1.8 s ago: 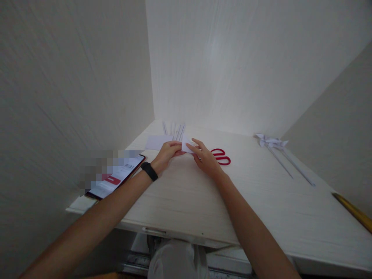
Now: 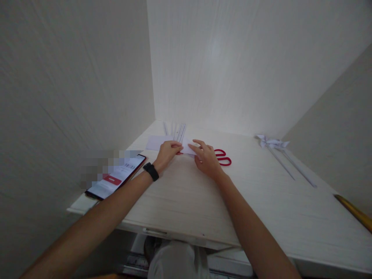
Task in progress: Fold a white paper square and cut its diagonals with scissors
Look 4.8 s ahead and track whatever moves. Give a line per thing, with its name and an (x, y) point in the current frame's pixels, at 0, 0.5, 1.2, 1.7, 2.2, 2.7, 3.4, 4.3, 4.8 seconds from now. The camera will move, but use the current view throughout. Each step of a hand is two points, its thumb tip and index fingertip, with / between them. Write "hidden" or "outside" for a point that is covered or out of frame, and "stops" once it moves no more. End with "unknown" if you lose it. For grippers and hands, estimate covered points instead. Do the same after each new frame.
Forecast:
white paper square: (188, 146) (192, 147) (196, 145) (198, 145) (196, 145) (196, 146) (196, 147) stops
right hand: (198, 156)/(188, 145) (192, 150)/(198, 138) (193, 153)/(197, 142) (194, 152)/(199, 141) (193, 152)/(197, 141) (192, 153)/(197, 142) (191, 154)/(195, 143) (195, 149)/(199, 150) (195, 150)/(202, 152)

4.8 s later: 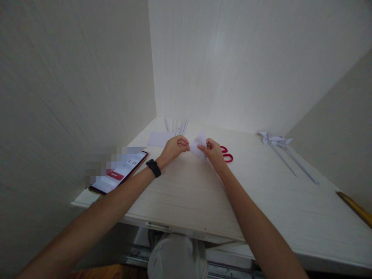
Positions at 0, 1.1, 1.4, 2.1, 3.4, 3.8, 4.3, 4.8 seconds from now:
left hand: (191, 149)/(188, 145) (189, 149)/(187, 145) (189, 150)/(187, 146) (189, 150)/(188, 146) (188, 149)/(187, 145) (187, 145)/(185, 142) (186, 148)/(188, 143) (171, 159)/(173, 143)
right hand: (197, 146)/(204, 148) (201, 142)/(204, 146) (202, 142)/(205, 147) (202, 142)/(205, 146) (202, 141)/(203, 146) (203, 141)/(203, 146) (204, 142)/(204, 147) (204, 146)/(204, 150)

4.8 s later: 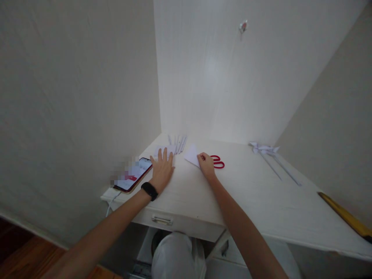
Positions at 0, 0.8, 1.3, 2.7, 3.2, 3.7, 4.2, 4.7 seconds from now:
white paper square: (192, 156) (193, 167) stops
left hand: (173, 166)/(174, 154) (168, 170)/(168, 159) (168, 170)/(167, 158) (167, 170)/(166, 160) (167, 170)/(166, 160) (167, 170)/(166, 161) (167, 170)/(166, 161) (173, 167)/(177, 165)
right hand: (199, 155)/(199, 159) (200, 167)/(199, 170) stops

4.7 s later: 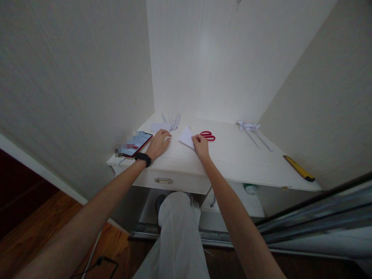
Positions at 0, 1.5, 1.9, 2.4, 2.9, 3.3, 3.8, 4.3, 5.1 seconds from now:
white paper square: (187, 137) (184, 139) (184, 139) (184, 141) (184, 141) (184, 142) (186, 145) (187, 146) (189, 148)
left hand: (170, 138)/(172, 137) (176, 143)/(177, 144) (176, 142)/(176, 144) (176, 143)/(176, 145) (176, 143)/(177, 143) (176, 144)/(176, 145) (179, 146)/(178, 148) (178, 147)/(178, 149) (178, 149)/(178, 151)

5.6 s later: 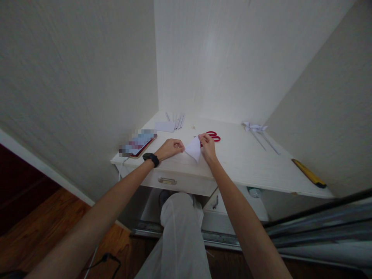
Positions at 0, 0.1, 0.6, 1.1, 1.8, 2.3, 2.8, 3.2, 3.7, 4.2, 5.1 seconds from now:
white paper square: (194, 149) (194, 149) (189, 140) (188, 138) (186, 136) (187, 136) (186, 135) (185, 132) (183, 131) (183, 131) (187, 137)
left hand: (184, 150)/(183, 152) (184, 150)/(183, 152) (179, 143)/(179, 145) (178, 140)/(178, 143) (177, 138)/(177, 141) (178, 139)/(178, 142) (177, 138)/(177, 140) (177, 137)/(176, 139) (176, 137)/(176, 139) (175, 136)/(174, 138) (178, 139)/(178, 142)
right hand: (198, 136)/(199, 139) (199, 136)/(199, 139) (197, 136)/(195, 139) (194, 139)/(194, 141) stops

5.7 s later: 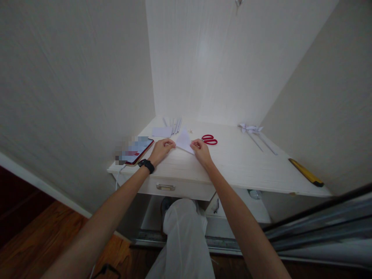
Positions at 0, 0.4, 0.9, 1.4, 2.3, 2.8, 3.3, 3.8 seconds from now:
white paper square: (184, 142) (185, 145) (188, 149) (190, 153) (186, 145) (186, 144) (185, 146) (183, 144)
left hand: (175, 145)/(175, 147) (176, 147)/(176, 149) (179, 151)/(179, 153) (181, 154)/(180, 156) (178, 147)/(177, 148) (177, 144)/(176, 145) (178, 146)/(175, 145) (176, 145)/(175, 142)

